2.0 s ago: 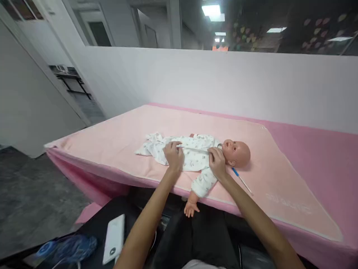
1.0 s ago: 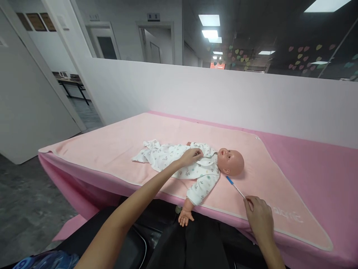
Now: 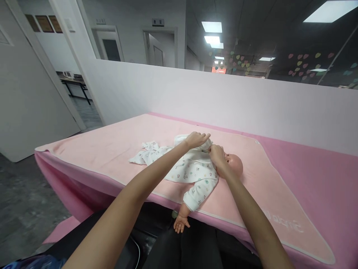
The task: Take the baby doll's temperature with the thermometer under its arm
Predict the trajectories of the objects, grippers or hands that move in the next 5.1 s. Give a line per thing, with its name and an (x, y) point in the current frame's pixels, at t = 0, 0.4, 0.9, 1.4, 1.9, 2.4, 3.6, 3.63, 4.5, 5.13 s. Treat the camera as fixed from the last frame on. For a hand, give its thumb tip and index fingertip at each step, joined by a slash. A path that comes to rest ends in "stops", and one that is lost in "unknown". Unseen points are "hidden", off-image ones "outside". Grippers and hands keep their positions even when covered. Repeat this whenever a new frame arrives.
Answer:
left hand: (203, 138)/(206, 138) (205, 143)/(207, 143) (180, 150)/(181, 153) (192, 150)/(186, 153) (196, 148)/(196, 147) (196, 149)/(195, 148) stops
right hand: (211, 151)/(209, 153) (212, 144)/(214, 143) (214, 156)/(212, 161) (222, 155)/(219, 155) (233, 153)/(230, 153) (237, 154)/(237, 151) (238, 156)/(242, 148) (238, 156)/(243, 148) (237, 156)/(233, 155) (236, 155)/(232, 156)

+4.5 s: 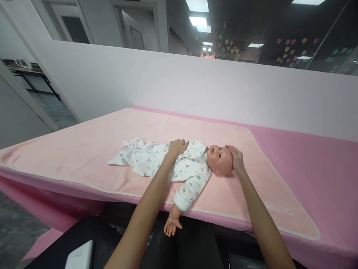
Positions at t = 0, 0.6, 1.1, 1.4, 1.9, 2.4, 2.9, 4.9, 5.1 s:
blue-tipped pen-like thermometer: hidden hidden hidden hidden hidden hidden (210, 123) (231, 189) (231, 189)
white patterned doll onesie: (178, 163) (178, 163) (178, 163) (176, 163) (178, 164) (176, 162) (175, 163) (168, 161) (169, 161)
left hand: (188, 142)/(185, 145) (188, 142)/(185, 145) (191, 136)/(194, 135) (197, 157)/(203, 154) (194, 141)/(194, 145) (192, 140)/(192, 143) (200, 156)/(203, 154) (198, 153)/(200, 152) (198, 152)/(200, 152)
right hand: (229, 148)/(225, 147) (228, 147)/(224, 148) (229, 148)/(223, 148) (228, 148)/(223, 148) (224, 146)/(221, 147) (201, 145)/(200, 148) (229, 126)/(227, 125) (198, 156)/(195, 153) (199, 155)/(195, 151)

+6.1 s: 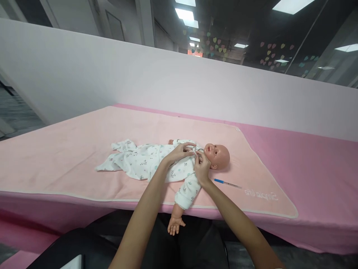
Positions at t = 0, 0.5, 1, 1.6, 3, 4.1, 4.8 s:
left hand: (195, 153)/(197, 148) (195, 156)/(197, 147) (195, 156)/(197, 143) (194, 156)/(197, 144) (154, 155)/(160, 151) (180, 158)/(183, 156) (180, 158)/(182, 157)
right hand: (198, 155)/(195, 153) (198, 155)/(194, 153) (198, 156)/(193, 156) (197, 155)/(194, 152) (186, 157)/(184, 158) (185, 156)/(182, 156) (187, 154)/(183, 155)

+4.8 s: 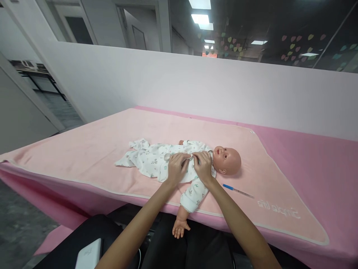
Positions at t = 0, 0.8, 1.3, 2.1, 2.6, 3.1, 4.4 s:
left hand: (188, 159)/(190, 159) (190, 158)/(191, 156) (190, 157)/(193, 156) (184, 159)/(187, 155) (177, 161)/(182, 157) (176, 159)/(180, 157) (179, 163)/(181, 156)
right hand: (195, 156)/(191, 156) (196, 155)/(192, 155) (196, 155)/(192, 155) (198, 155)/(194, 155) (185, 158)/(182, 157) stops

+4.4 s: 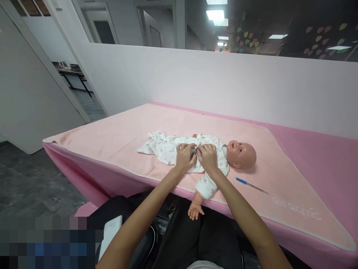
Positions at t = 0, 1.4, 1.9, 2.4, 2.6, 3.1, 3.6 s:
left hand: (194, 154)/(196, 147) (193, 151)/(194, 151) (189, 149)/(189, 153) (184, 145)/(183, 149) (185, 145)/(184, 147) (181, 146)/(180, 140) (182, 146)/(182, 140)
right hand: (198, 149)/(197, 151) (199, 148)/(197, 149) (199, 148)/(198, 149) (203, 148)/(204, 150) (201, 149)/(203, 146) (251, 182)/(253, 175) (261, 187)/(258, 184)

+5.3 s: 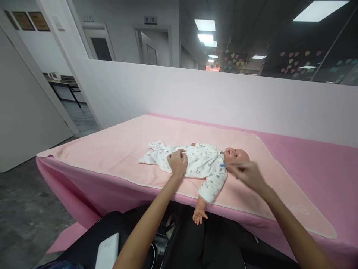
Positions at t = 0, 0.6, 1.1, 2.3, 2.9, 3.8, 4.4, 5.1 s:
blue-tipped pen-like thermometer: (234, 167) (232, 171) (281, 160) (259, 165) (247, 186) stops
left hand: (184, 154)/(186, 152) (186, 155)/(187, 156) (181, 153)/(183, 151) (183, 153)/(185, 150) (218, 157)/(219, 157) (215, 155)/(216, 155) stops
right hand: (237, 154)/(236, 160) (236, 167)/(236, 169) (268, 159)/(267, 161) (249, 168)/(247, 169) (252, 185)/(243, 184) (215, 158)/(212, 149) (217, 157)/(213, 150) (217, 154)/(218, 146)

